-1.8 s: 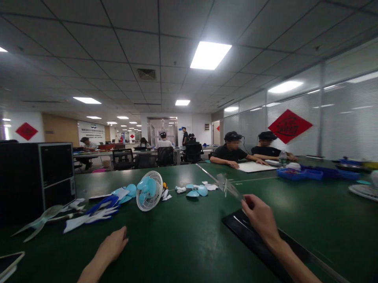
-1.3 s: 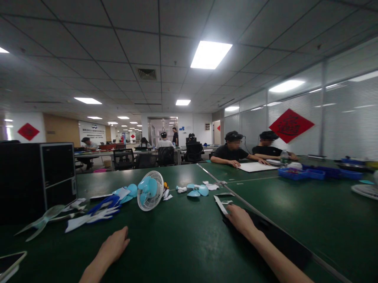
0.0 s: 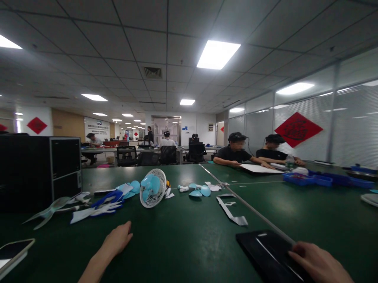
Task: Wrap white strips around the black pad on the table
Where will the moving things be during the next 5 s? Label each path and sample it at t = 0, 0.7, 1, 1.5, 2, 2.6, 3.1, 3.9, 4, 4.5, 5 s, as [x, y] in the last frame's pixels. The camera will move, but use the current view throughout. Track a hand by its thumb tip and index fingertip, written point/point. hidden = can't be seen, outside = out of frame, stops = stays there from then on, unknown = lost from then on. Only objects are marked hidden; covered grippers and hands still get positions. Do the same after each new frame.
glossy black pad: [275, 259] [184, 257] [182, 256] [185, 252] stops
translucent band with white strips: [226, 211] [226, 211] [226, 211] [226, 209] [227, 209] [233, 191] [200, 196] [182, 228] [182, 237] [181, 258] [180, 257]
left hand: [130, 235]/[130, 233] [156, 233]/[155, 227] [166, 256]/[164, 230] [165, 253]/[162, 230] [164, 251]/[162, 229] [164, 249]/[162, 227] [150, 212]/[152, 207] [165, 227]/[164, 231] [165, 239]/[164, 240] [158, 264]/[155, 267] [158, 263]/[154, 266]
right hand: [288, 251]/[289, 255] [184, 232]/[182, 224] [196, 221]/[195, 217] [229, 218]/[231, 217] [231, 215]/[232, 218] [244, 205]/[242, 207] [222, 208]/[221, 210] [206, 228]/[205, 233] [208, 236]/[207, 238] [208, 252]/[207, 251] [207, 251]/[205, 249]

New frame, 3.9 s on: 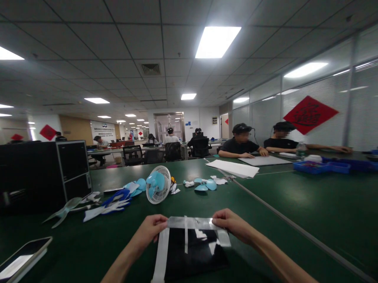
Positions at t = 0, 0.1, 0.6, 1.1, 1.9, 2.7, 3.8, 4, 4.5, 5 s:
translucent band with white strips: [188, 223] [189, 232] [190, 252] [189, 251] [191, 249] [187, 249] [194, 248] [194, 247] [192, 249] [255, 225]
left hand: [171, 223]/[170, 227] [171, 235]/[171, 235] [167, 258]/[164, 261] [167, 257]/[163, 260] [175, 254]/[188, 256] [174, 254]/[188, 260] [175, 258]/[184, 265] [171, 255]/[178, 261] [164, 258]/[170, 260] [157, 231]/[155, 234]
right hand: [213, 223]/[212, 227] [215, 230]/[214, 232] [216, 245]/[215, 244] stops

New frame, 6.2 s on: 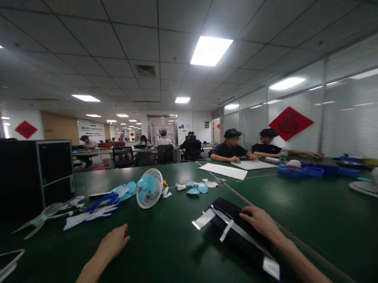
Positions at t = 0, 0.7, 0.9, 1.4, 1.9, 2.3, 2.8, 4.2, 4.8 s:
glossy black pad: [241, 231] [265, 242] [266, 241] [266, 241] [266, 241] [266, 241] [266, 241] [288, 243] [210, 253]
translucent band with white strips: [232, 224] [232, 224] [232, 224] [256, 232] [253, 230] [245, 221] [224, 186] [224, 206] [224, 206]
right hand: [241, 213]/[241, 214] [268, 221]/[271, 223] [277, 236]/[281, 239] [285, 257]/[287, 258] [286, 255]/[280, 249] [272, 233]/[265, 228] [232, 196]/[227, 192] [291, 218]/[293, 221] [208, 231]/[205, 227]

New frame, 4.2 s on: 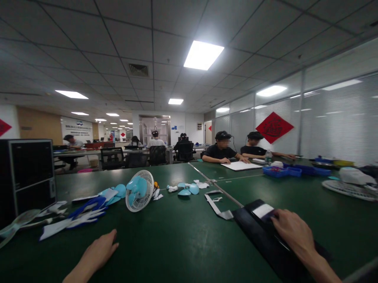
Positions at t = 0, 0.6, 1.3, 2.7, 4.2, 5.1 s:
glossy black pad: [270, 238] [199, 254] [174, 258] [171, 254] stops
translucent band with white strips: [214, 207] [214, 207] [214, 207] [216, 185] [171, 248] [169, 259]
left hand: [115, 244]/[116, 239] [119, 241]/[119, 240] [155, 261]/[154, 235] [149, 250]/[148, 229] [147, 256]/[143, 260] [157, 261]/[164, 260]
right hand: [273, 215]/[275, 218] [198, 231]/[195, 228] [196, 214]/[194, 212] [231, 205]/[229, 207] [198, 241]/[199, 243] [195, 247]/[194, 248]

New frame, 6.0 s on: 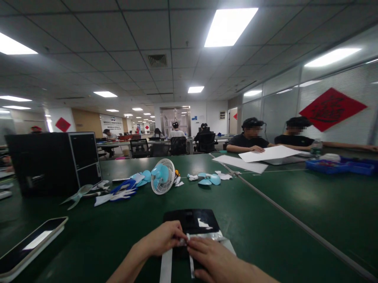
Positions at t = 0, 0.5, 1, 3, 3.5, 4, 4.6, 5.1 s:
glossy black pad: [194, 235] [194, 235] [194, 235] [287, 236] [290, 237] [290, 237] [290, 237] [263, 240]
translucent band with white strips: [189, 240] [190, 239] [190, 240] [273, 223] hidden hidden [234, 192] [234, 194]
left hand: [182, 245]/[190, 245] [179, 244]/[187, 244] [169, 245]/[173, 245] [151, 219]/[151, 219] stops
right hand: [198, 280]/[185, 254] [200, 271]/[186, 247] [216, 238]/[220, 246] [294, 217]/[299, 225] unknown

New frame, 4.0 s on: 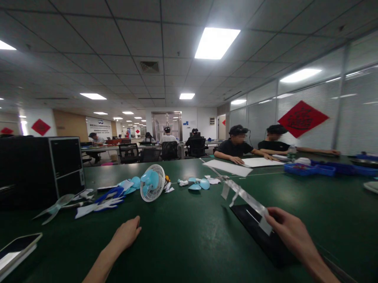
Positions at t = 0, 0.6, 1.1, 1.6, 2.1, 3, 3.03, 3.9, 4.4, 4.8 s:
glossy black pad: [267, 237] [267, 237] [245, 242] [221, 246] [195, 251] [182, 244] stops
translucent band with white strips: hidden [221, 196] [221, 197] [221, 197] [221, 197] [223, 196] [222, 196] [188, 195] [178, 216] [181, 247]
left hand: [139, 229]/[139, 227] [139, 229]/[140, 228] [140, 229]/[139, 227] [140, 229]/[141, 227] [146, 224]/[145, 225] [167, 244]/[164, 221] [167, 243]/[164, 221] [146, 203]/[149, 200] [161, 213]/[162, 219] [162, 254]/[158, 257]

